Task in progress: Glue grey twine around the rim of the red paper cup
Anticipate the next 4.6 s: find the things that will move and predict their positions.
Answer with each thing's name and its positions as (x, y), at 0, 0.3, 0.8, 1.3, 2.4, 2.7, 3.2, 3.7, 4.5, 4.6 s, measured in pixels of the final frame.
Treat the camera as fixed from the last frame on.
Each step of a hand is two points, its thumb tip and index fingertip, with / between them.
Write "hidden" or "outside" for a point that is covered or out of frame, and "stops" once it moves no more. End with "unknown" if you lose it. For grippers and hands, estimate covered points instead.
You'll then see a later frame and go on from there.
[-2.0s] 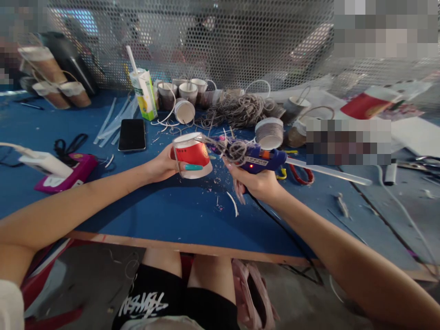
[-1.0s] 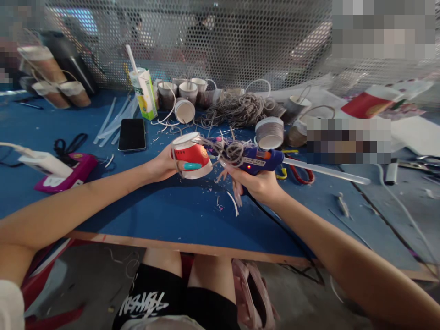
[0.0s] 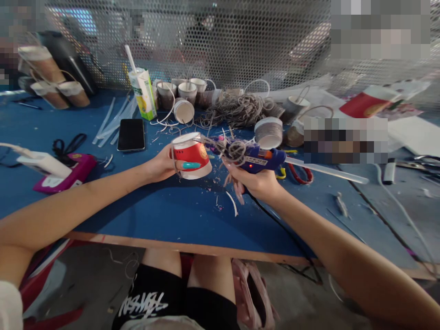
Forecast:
red paper cup: (191, 156) (191, 156) (191, 155) (191, 154) (184, 145) (184, 145) (189, 149) (190, 152) (193, 158) (193, 158)
blue hot glue gun: (253, 158) (254, 157) (255, 156) (257, 154) (230, 161) (226, 164) stops
strand of grey twine: (175, 159) (173, 159) (173, 158) (172, 158) (180, 159) (183, 162) (197, 164) (199, 162) (208, 159) (209, 159)
left hand: (191, 167)/(201, 141) (189, 166)/(199, 140) (188, 165)/(198, 141) (188, 164)/(199, 139) (193, 162)/(180, 130) (197, 160)/(179, 129) (202, 162)/(186, 133) (202, 167)/(190, 137) (200, 173)/(196, 144) (200, 174)/(197, 145)
right hand: (220, 162)/(233, 181) (220, 161)/(238, 183) (225, 162)/(238, 180) (225, 162)/(240, 180) (222, 177)/(233, 146) (216, 175)/(220, 164) (204, 178)/(211, 169) (208, 168)/(213, 174) (221, 156)/(224, 171) (222, 155)/(225, 171)

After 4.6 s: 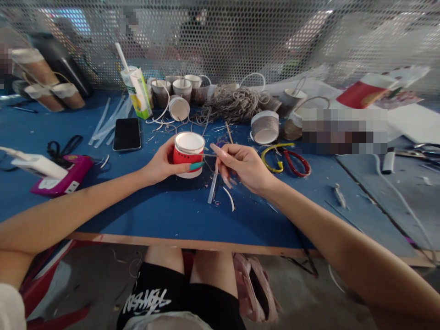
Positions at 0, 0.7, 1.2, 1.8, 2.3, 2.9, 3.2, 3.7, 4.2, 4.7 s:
left hand: (196, 170)/(192, 141) (195, 162)/(190, 144) (197, 161)/(190, 145) (195, 157)/(189, 142) (192, 162)/(191, 143) (189, 162)/(196, 145) (189, 175)/(198, 149) (189, 173)/(198, 149) (186, 176)/(201, 150) (200, 174)/(195, 146)
right hand: (215, 149)/(220, 165) (236, 139)/(230, 133) (217, 160)/(211, 174) (225, 154)/(216, 173) (224, 157)/(214, 175) (242, 145)/(231, 170) (228, 155)/(222, 175) (250, 128)/(238, 163) (243, 132)/(238, 162) (224, 167)/(212, 182)

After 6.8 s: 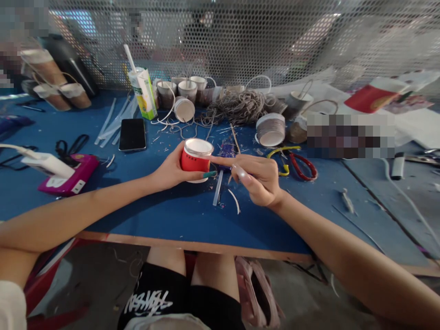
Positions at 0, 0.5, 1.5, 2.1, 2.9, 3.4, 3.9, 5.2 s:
red paper cup: (197, 159) (197, 160) (196, 157) (196, 159) (192, 158) (193, 158) (186, 149) (192, 153)
blue hot glue gun: (228, 160) (228, 160) (228, 160) (228, 160) (228, 160) (228, 160) (232, 161) (250, 150)
strand of grey twine: (206, 157) (206, 157) (204, 156) (208, 154) (209, 156) (207, 164) (199, 147) (201, 150)
left hand: (206, 176)/(199, 147) (207, 175)/(199, 148) (208, 172)/(193, 149) (205, 174)/(200, 146) (200, 172)/(200, 145) (201, 177)/(199, 147) (192, 154)/(195, 138) (198, 166)/(198, 147)
right hand: (238, 172)/(219, 180) (242, 172)/(232, 188) (212, 189)/(211, 188) (237, 175)/(217, 175) (225, 168)/(228, 159) (210, 176)/(207, 170) (234, 175)/(240, 154) (223, 157)/(232, 174)

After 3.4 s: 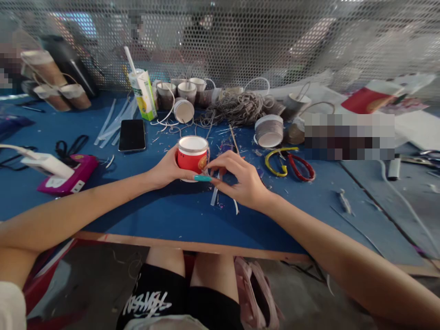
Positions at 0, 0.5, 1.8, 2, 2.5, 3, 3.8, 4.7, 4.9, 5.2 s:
red paper cup: (192, 159) (185, 150) (191, 154) stops
blue hot glue gun: (227, 162) (231, 162) (249, 151) (249, 151) (248, 152) (249, 152) stops
strand of grey twine: (206, 165) (198, 148) (200, 151) (200, 152) (200, 152) (200, 153) (199, 153) (193, 154) stops
left hand: (200, 177)/(198, 148) (191, 154)/(195, 139) (197, 167)/(197, 148) (198, 168)/(200, 148) (200, 169)/(199, 147) (200, 168)/(198, 147) (198, 169)/(196, 147) stops
right hand: (209, 176)/(206, 170) (233, 176)/(239, 155) (221, 157)/(230, 175) (220, 156)/(235, 178) (219, 158)/(238, 181) (219, 160)/(241, 183) (223, 161)/(242, 183) stops

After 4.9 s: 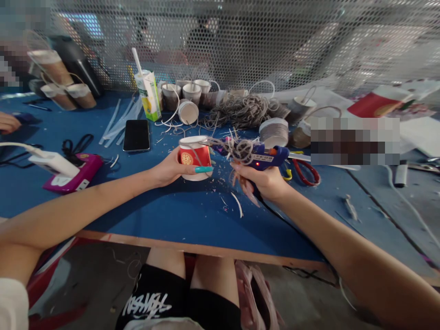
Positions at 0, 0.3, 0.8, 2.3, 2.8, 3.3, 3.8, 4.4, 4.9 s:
strand of grey twine: (196, 156) (195, 156) (190, 156) (184, 158) (180, 159) (179, 158) (178, 157) stops
left hand: (200, 171)/(203, 152) (200, 171)/(202, 149) (199, 171)/(205, 150) (200, 167)/(205, 150) (199, 168)/(207, 152) (199, 168)/(205, 151) (198, 167)/(206, 143) (196, 166)/(203, 147) (195, 165)/(203, 148)
right hand: (227, 165)/(246, 186) (228, 164)/(247, 186) (228, 165)/(248, 186) (231, 165)/(248, 185) (233, 165)/(250, 187) (233, 165)/(251, 188) (232, 165)/(252, 186) (235, 165)/(249, 176) (236, 165)/(251, 176)

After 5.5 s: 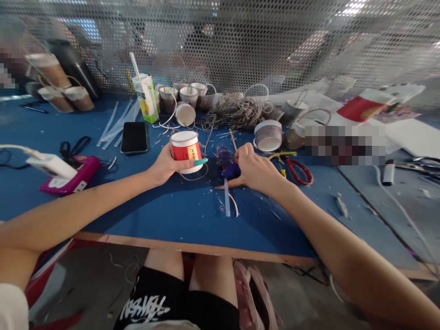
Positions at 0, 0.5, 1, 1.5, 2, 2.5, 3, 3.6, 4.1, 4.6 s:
red paper cup: (186, 151) (186, 149) (200, 154) (199, 151) (187, 150) (188, 152) (189, 153) (193, 157) (195, 160) (196, 160)
strand of grey twine: (188, 178) (189, 177) (191, 166) (200, 155) (194, 154) (197, 153) (204, 151) (206, 152) (209, 154) (211, 156)
left hand: (199, 164)/(195, 144) (201, 159)/(195, 143) (186, 151)/(202, 153) (196, 161)/(198, 144) (199, 158)/(185, 142) (201, 158)/(187, 144) (201, 158)/(189, 142) (202, 161)/(195, 146) (198, 167)/(197, 148) (200, 167)/(197, 150)
right hand: (218, 182)/(232, 159) (222, 186)/(219, 163) (218, 180)/(213, 168) (220, 177)/(214, 164) (216, 188)/(209, 174) (213, 181)/(207, 177) (230, 165)/(229, 163) (237, 164)/(238, 160) (240, 160)/(236, 161) (256, 152)/(251, 154)

